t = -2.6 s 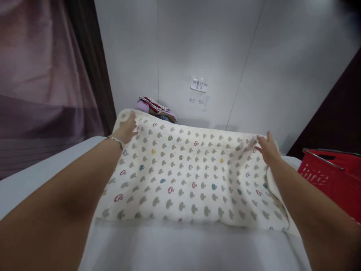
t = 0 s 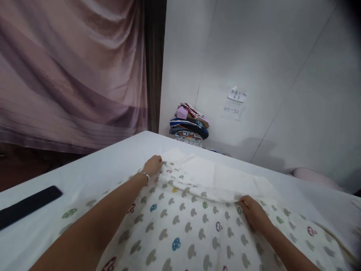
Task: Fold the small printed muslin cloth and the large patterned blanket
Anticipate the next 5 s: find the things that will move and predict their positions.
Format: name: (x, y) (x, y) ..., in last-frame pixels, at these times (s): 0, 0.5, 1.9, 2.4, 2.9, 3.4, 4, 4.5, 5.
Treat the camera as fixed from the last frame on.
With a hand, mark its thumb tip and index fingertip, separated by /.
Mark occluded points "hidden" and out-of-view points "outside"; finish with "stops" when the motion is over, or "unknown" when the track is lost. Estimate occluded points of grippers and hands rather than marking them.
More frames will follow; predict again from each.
cream mushroom-print muslin cloth: (195, 218) (194, 198) (198, 212) (193, 209) (193, 205) (201, 219) (192, 235) (167, 224) (165, 210)
left hand: (160, 162)/(161, 163) (160, 140)/(159, 140) unknown
right hand: (241, 202)/(240, 205) (237, 162)/(235, 164) outside outside outside unknown

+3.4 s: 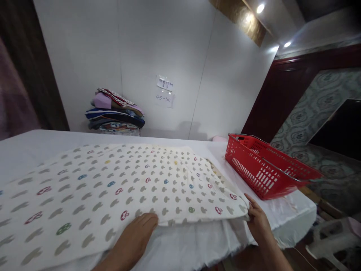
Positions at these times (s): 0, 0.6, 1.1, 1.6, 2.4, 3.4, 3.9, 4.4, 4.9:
cream mushroom-print muslin cloth: (129, 187) (111, 194) (85, 202) (93, 203) (73, 205) (71, 206) (74, 204) (74, 204) (76, 202)
left hand: (151, 225)/(158, 225) (158, 199)/(162, 205) (130, 174)/(142, 179) (128, 174)/(130, 173) (125, 176)/(126, 171) (129, 170)/(131, 175) (135, 170)/(136, 174) (137, 170)/(136, 174) (141, 177)/(143, 178)
right hand: (246, 210)/(244, 194) (207, 192)/(204, 183) (138, 258)/(128, 251) (173, 155)/(175, 156) (126, 181)/(126, 172) (143, 174)/(145, 175) (151, 169)/(151, 165) (139, 185)/(135, 168) (139, 173)/(145, 180)

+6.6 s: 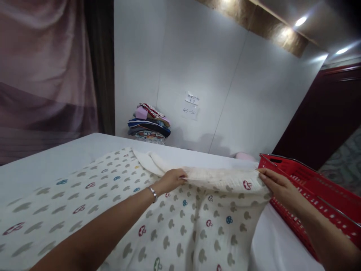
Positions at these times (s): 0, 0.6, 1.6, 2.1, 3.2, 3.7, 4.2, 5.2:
cream mushroom-print muslin cloth: (152, 215) (153, 218) (153, 212) (155, 212) (155, 212) (179, 191) (139, 218) (146, 209)
left hand: (184, 180)/(187, 180) (185, 186)/(182, 187) (193, 178)/(190, 181) (188, 172)/(185, 177) (184, 178)/(185, 178) (194, 121)/(194, 119) (160, 177)/(165, 172) (198, 198)/(195, 199)
right hand: (259, 175)/(251, 173) (257, 210)/(249, 209) (264, 182)/(263, 187) (262, 178)/(262, 185) (257, 192)/(257, 194) (271, 119)/(270, 119) (217, 192)/(216, 194) (261, 230)/(257, 226)

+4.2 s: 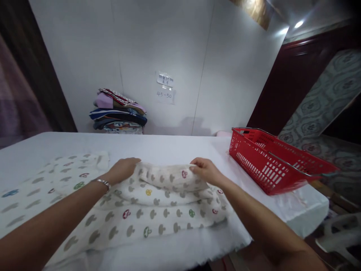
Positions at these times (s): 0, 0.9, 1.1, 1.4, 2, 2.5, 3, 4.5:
cream mushroom-print muslin cloth: (121, 207) (114, 201) (113, 197) (115, 194) (108, 192) (138, 195) (163, 188) (138, 185)
left hand: (137, 166)/(142, 160) (171, 175)/(171, 177) (172, 168)/(171, 169) (172, 167)/(171, 168) (169, 174)/(172, 173) (167, 132)/(166, 131) unknown
right hand: (191, 167)/(191, 168) (230, 187)/(227, 185) (233, 189)/(230, 189) (228, 184)/(226, 185) (227, 182)/(224, 181) (234, 182)/(229, 175) (236, 183)/(232, 185) (239, 187)/(236, 179)

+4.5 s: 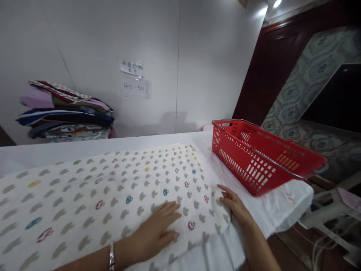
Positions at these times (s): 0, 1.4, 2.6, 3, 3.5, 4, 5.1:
cream mushroom-print muslin cloth: (116, 199) (116, 199) (116, 199) (129, 200) (128, 198) (128, 196) (132, 194)
left hand: (176, 234)/(182, 215) (113, 237)/(121, 213) (130, 153)/(133, 154) (130, 153)/(136, 154) (134, 153)/(137, 155) (132, 149)/(136, 149) (143, 153)/(147, 151)
right hand: (221, 199)/(217, 186) (188, 180)/(192, 172) unknown

